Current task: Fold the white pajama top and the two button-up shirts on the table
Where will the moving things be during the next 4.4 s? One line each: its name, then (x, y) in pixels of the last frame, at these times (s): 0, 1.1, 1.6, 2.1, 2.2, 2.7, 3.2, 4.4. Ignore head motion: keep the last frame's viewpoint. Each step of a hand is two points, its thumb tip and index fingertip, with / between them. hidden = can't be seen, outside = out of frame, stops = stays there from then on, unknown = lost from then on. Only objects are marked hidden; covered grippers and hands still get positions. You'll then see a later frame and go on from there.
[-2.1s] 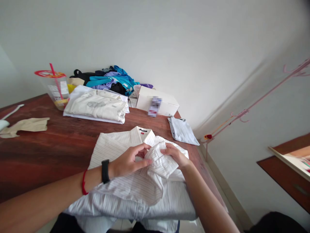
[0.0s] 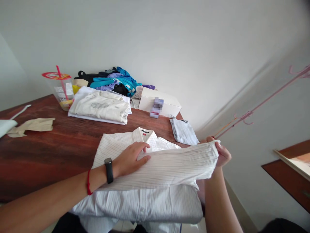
white striped button-up shirt: (141, 186) (139, 188) (138, 180) stops
left hand: (150, 156)/(150, 150) (116, 140)/(104, 143) (109, 136)/(95, 138) (127, 145)/(125, 143) (129, 142)/(125, 145) (131, 140)/(122, 144) (144, 170)/(153, 163) (118, 165)/(124, 148)
right hand: (215, 141)/(213, 150) (208, 166)/(203, 169) (186, 153)/(189, 162) (182, 155)/(185, 155) (183, 154)/(187, 158) (186, 156)/(187, 153) (164, 167)/(158, 158) (173, 162)/(172, 152)

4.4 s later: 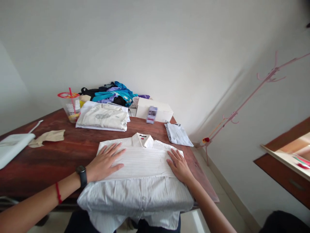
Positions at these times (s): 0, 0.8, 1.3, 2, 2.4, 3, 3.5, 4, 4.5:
white striped button-up shirt: (139, 177) (140, 180) (139, 185) (142, 183) (135, 187) (136, 185) (140, 180) (142, 177) (148, 169)
left hand: (122, 165)/(126, 150) (105, 160)/(107, 147) (91, 193)/(99, 174) (68, 211)/(74, 201) (111, 171)/(115, 157) (117, 172)/(119, 155) (127, 147)/(126, 137) (128, 148)/(117, 143) (132, 124)/(125, 122)
right hand: (168, 160)/(167, 152) (167, 160)/(168, 151) (167, 160)/(168, 151) (167, 160)/(168, 151) (140, 153)/(139, 143) (102, 160)/(103, 150) (175, 149)/(176, 146) (177, 153)/(176, 150) (188, 140)/(188, 139)

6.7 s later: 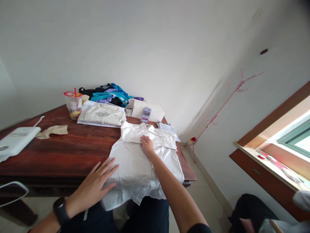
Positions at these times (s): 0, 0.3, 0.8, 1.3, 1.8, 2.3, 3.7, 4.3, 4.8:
white striped button-up shirt: (145, 162) (145, 160) (143, 167) (139, 172) (141, 162) (143, 156) (140, 155) (144, 154) (152, 153)
left hand: (116, 181)/(120, 166) (96, 182)/(94, 179) (105, 203)/(105, 205) (102, 230)/outside (96, 202)/(92, 214) (122, 134)/(120, 131) (133, 129)/(132, 122) (133, 140)/(134, 132) (139, 161)/(145, 145)
right hand: (142, 139)/(140, 138) (130, 147)/(132, 139) (129, 149)/(131, 141) (121, 139)/(123, 139) (115, 134)/(121, 134) (111, 169)/(114, 166) (131, 126)/(133, 127) (137, 125)/(136, 125) (141, 124)/(141, 126)

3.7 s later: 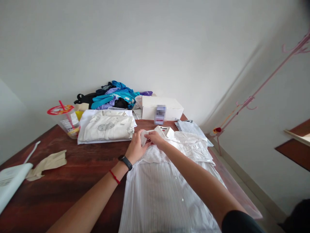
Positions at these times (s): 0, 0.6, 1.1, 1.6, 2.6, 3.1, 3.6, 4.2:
white striped button-up shirt: (165, 181) (170, 179) (182, 181) (183, 179) (184, 177) (188, 182) (189, 180) (191, 189)
left hand: (148, 142)/(143, 131) (150, 160)/(149, 146) (167, 206)/(171, 172) outside/(199, 214) (165, 130)/(164, 131) (165, 132)/(169, 133) (164, 145)/(166, 148) (166, 150)/(170, 144)
right hand: (144, 135)/(147, 137) (151, 133)/(149, 134) (157, 131)/(157, 132) (161, 137)/(166, 130) (166, 156)/(170, 154) (172, 178)/(174, 164) (182, 218)/(176, 210) outside

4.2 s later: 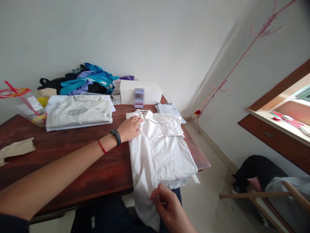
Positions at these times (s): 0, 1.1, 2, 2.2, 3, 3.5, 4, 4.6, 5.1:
white striped button-up shirt: (158, 155) (158, 161) (155, 158) (154, 159) (155, 157) (155, 167) (155, 156) (156, 151) (156, 153)
left hand: (139, 128)/(144, 124) (139, 181)/(138, 155) (142, 202)/(140, 196) (140, 203)/(143, 205) outside/(141, 211) outside/(147, 224) (126, 153)/(129, 152) (145, 124)/(143, 117) (143, 121)/(144, 122)
right hand: (153, 199)/(152, 201) outside/(154, 214) (142, 124)/(145, 121) (138, 122)/(141, 116) (139, 120)/(139, 115) (140, 122)/(139, 118) (139, 139)/(142, 128) (138, 182)/(133, 181) unknown

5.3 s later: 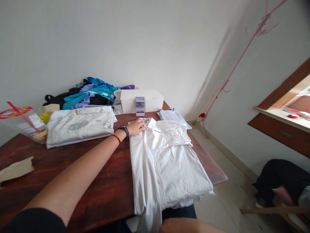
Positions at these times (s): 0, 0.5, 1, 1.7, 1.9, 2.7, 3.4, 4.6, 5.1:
white striped button-up shirt: (163, 166) (162, 165) (159, 165) (159, 163) (159, 164) (160, 168) (160, 168) (161, 177) (160, 178)
left hand: (144, 128)/(145, 128) (137, 126)/(137, 120) (140, 150)/(140, 137) (139, 228)/(169, 208) (143, 229)/(170, 217) outside (138, 177)/(133, 164) outside unknown

